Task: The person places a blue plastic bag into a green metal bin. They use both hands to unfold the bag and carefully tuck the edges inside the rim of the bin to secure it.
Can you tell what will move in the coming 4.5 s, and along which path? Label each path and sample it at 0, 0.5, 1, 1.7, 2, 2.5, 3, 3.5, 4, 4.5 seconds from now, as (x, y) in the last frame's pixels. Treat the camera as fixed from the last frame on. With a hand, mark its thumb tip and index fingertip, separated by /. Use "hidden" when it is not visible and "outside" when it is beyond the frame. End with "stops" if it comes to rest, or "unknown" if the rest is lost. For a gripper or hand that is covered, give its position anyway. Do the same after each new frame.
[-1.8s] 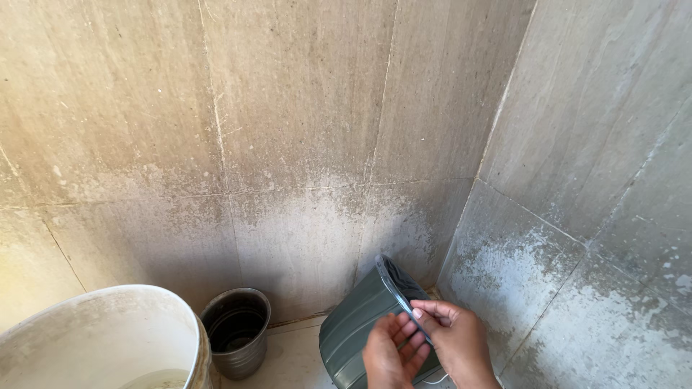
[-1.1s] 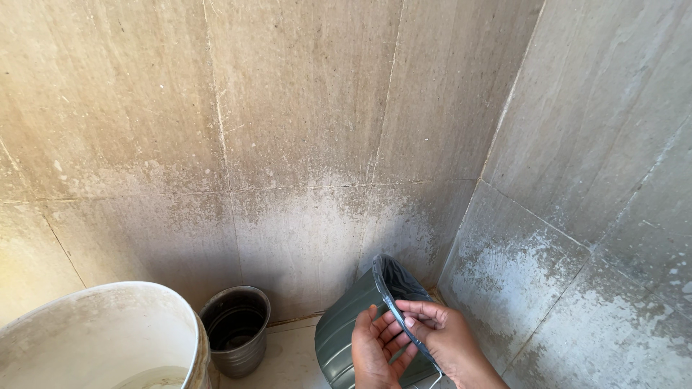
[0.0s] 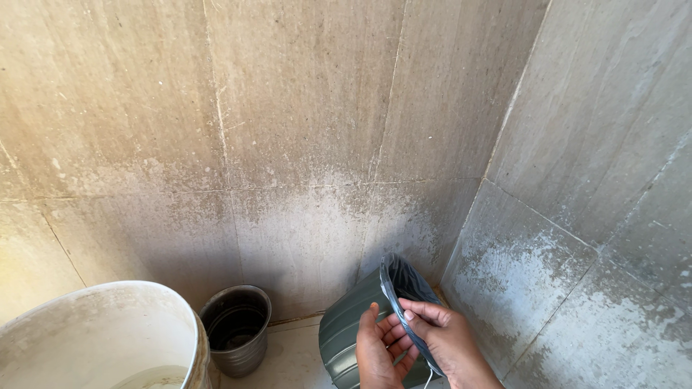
green bin with wire handle: (370, 326) (370, 324) (368, 324) (375, 330) (378, 330) (377, 331) (382, 336) (376, 339) (382, 338) (382, 340)
blue plastic bag: (409, 287) (410, 287) (403, 286) (416, 293) (416, 296) (415, 297) (406, 299) (396, 298) (404, 298) (403, 297)
left hand: (372, 306)/(401, 319) (379, 317)/(408, 327) (386, 311)/(413, 328) (386, 312)/(414, 330) (381, 298)/(411, 306) (390, 298)/(420, 312) (371, 295)/(394, 302) (354, 294)/(386, 303) (376, 296)/(405, 308) (362, 293)/(395, 304)
right hand: (406, 314)/(399, 303) (412, 311)/(403, 298) (418, 313)/(409, 302) (426, 307)/(423, 305) (428, 311)/(422, 304) (428, 319)/(421, 306) (423, 319)/(414, 308) (414, 325)/(407, 315) (418, 314)/(409, 305) (418, 317)/(408, 310)

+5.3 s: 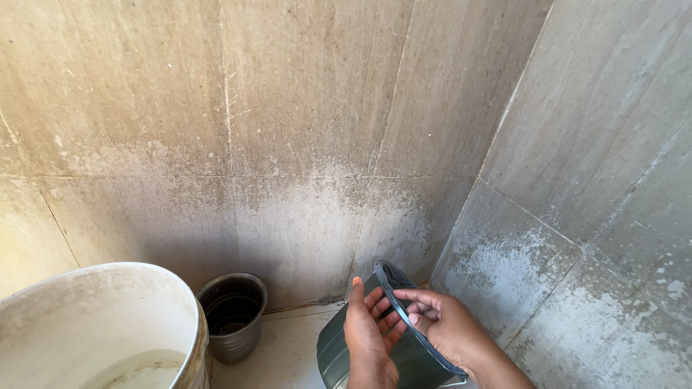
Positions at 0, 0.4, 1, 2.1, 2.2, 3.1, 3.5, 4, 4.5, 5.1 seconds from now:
green bin with wire handle: (384, 337) (379, 338) (384, 333) (393, 332) (394, 331) (410, 324) (409, 322) (408, 320) (419, 326) (419, 324)
blue plastic bag: (402, 294) (393, 295) (384, 293) (415, 301) (418, 301) (439, 303) (431, 290) (421, 286) (451, 322) (446, 318)
left hand: (355, 279)/(385, 290) (365, 281)/(389, 295) (343, 289)/(367, 297) (378, 286)/(401, 294) (383, 285)/(404, 295) (409, 287)/(431, 299) (396, 282)/(422, 295) (378, 279)/(403, 293) (409, 303)/(430, 311) (390, 305)/(414, 306)
right hand: (409, 318)/(396, 298) (416, 319)/(397, 299) (412, 316)/(387, 309) (424, 313)/(422, 313) (427, 315)/(425, 315) (442, 306)/(436, 297) (446, 321)/(430, 298) (440, 332)/(425, 309) (433, 303)/(428, 297) (439, 318)/(434, 314)

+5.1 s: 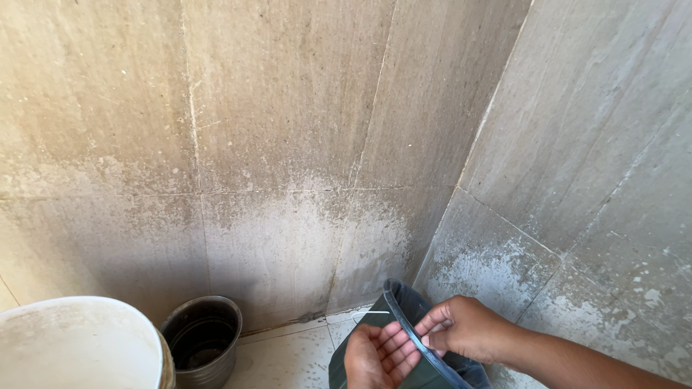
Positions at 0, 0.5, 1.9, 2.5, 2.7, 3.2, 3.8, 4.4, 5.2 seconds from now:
green bin with wire handle: (404, 348) (403, 354) (402, 353) (413, 355) (412, 356) (418, 368) (421, 372) (419, 360) (416, 363)
blue plastic bag: (432, 339) (448, 352) (420, 325) (444, 347) (443, 349) (457, 365) (457, 362) (469, 367) (466, 369)
left hand: (373, 328)/(398, 327) (406, 341)/(430, 344) (388, 319)/(404, 329) (393, 321)/(414, 331) (392, 321)/(417, 329) (393, 325)/(413, 332) (415, 336)/(409, 336) (456, 353)/(432, 349) (442, 364)/(426, 347)
right hand: (426, 341)/(420, 336) (432, 309)/(433, 322) (431, 366)/(410, 328) (425, 333)/(423, 333) (425, 335)/(420, 333) (425, 338)/(420, 342) (424, 347)/(415, 337) (429, 318)/(438, 323) (417, 322)/(422, 334)

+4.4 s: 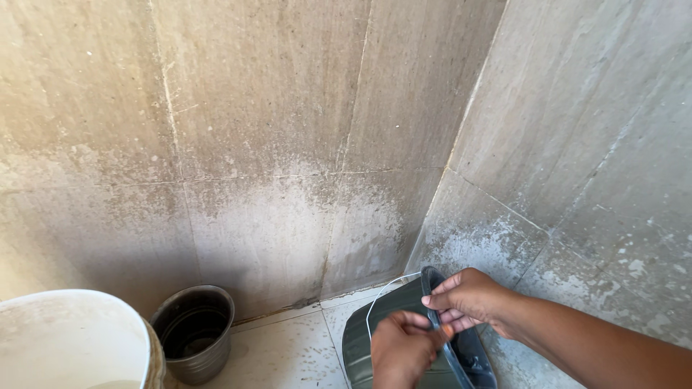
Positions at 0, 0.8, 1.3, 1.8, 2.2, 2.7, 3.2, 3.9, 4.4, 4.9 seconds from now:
green bin with wire handle: (413, 340) (410, 344) (408, 346) (411, 346) (411, 348) (416, 356) (427, 359) (426, 356) (394, 331) (394, 333)
blue plastic bag: (463, 346) (459, 348) (457, 352) (461, 354) (463, 357) (468, 359) (457, 353) (427, 332) (435, 326) (443, 335)
left hand: (450, 332)/(426, 329) (435, 343)/(420, 327) (427, 330)/(398, 312) (445, 334)/(415, 329) (436, 333)/(412, 318) (432, 313)/(413, 316) (389, 306)/(388, 321) (403, 323)/(384, 321) (431, 326)/(410, 316) (430, 320)/(418, 320)
right hand: (423, 299)/(432, 304) (411, 303)/(415, 315) (404, 309)/(412, 321) (410, 302)/(423, 313) (406, 304)/(416, 323) (423, 309)/(432, 319) (419, 356)/(414, 348) (454, 380)/(439, 362) (428, 292)/(425, 298) (419, 303)/(420, 304)

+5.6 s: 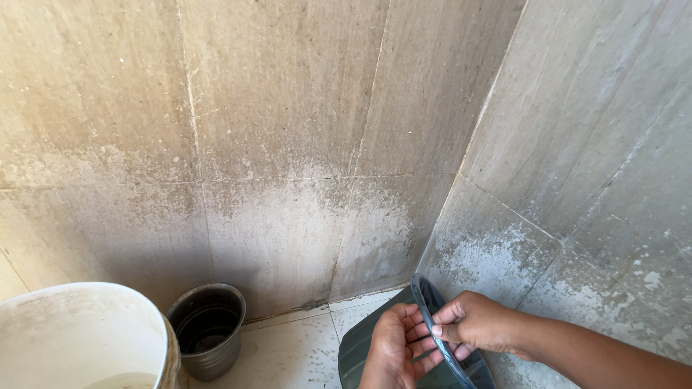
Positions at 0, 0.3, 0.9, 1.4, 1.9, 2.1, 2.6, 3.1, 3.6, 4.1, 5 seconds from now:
green bin with wire handle: (409, 344) (411, 343) (403, 346) (412, 342) (426, 344) (427, 345) (425, 345) (422, 346) (424, 347) (424, 350) (437, 368)
blue plastic bag: (454, 346) (451, 340) (422, 314) (432, 320) (459, 339) (460, 340) (456, 342) (451, 344) (466, 350) (462, 357) (456, 370)
left hand: (412, 307)/(424, 318) (386, 304)/(410, 311) (405, 319)/(398, 322) (423, 318)/(413, 329) (383, 295)/(419, 316) (385, 297)/(415, 317) (388, 311)/(405, 323) (411, 317)/(402, 326) (417, 304)/(420, 329) (420, 316)/(409, 327) (439, 350)/(408, 344)
right hand: (432, 330)/(430, 342) (431, 334)/(427, 337) (418, 355)/(418, 353) (431, 347)/(431, 351) (431, 326)/(434, 320) (429, 326)/(430, 321) (425, 336)/(425, 340) (420, 354)/(423, 352) (425, 310)/(423, 315) (428, 323)/(421, 317) (447, 352)/(439, 336)

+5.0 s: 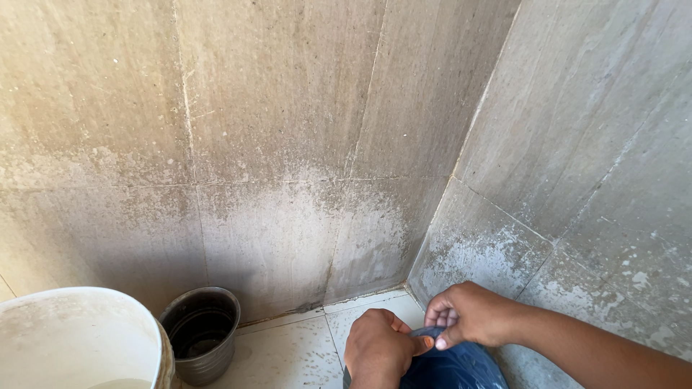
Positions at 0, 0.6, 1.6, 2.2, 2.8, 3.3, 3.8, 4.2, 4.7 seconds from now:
green bin with wire handle: (430, 365) (433, 365) (416, 361) (421, 359) (412, 357) (394, 358) (389, 356) (386, 352) (386, 350)
blue plastic bag: (449, 367) (446, 368) (431, 360) (433, 362) (422, 363) (405, 363) (401, 361) (396, 355) (396, 353)
left hand: (432, 348)/(402, 342) (430, 351)/(408, 343) (401, 318)/(387, 325) (401, 324)/(382, 324) (388, 314)/(368, 296) (375, 299)/(366, 298) (369, 295)/(360, 296) (353, 291)/(346, 298) (347, 290)/(339, 296)
right hand: (439, 350)/(432, 334) (436, 359)/(434, 343) (429, 322)/(430, 312) (431, 328)/(426, 317) (418, 325)/(415, 314) (404, 313)/(407, 309) (401, 310)/(401, 304) (403, 300)/(400, 295) (403, 302)/(401, 294)

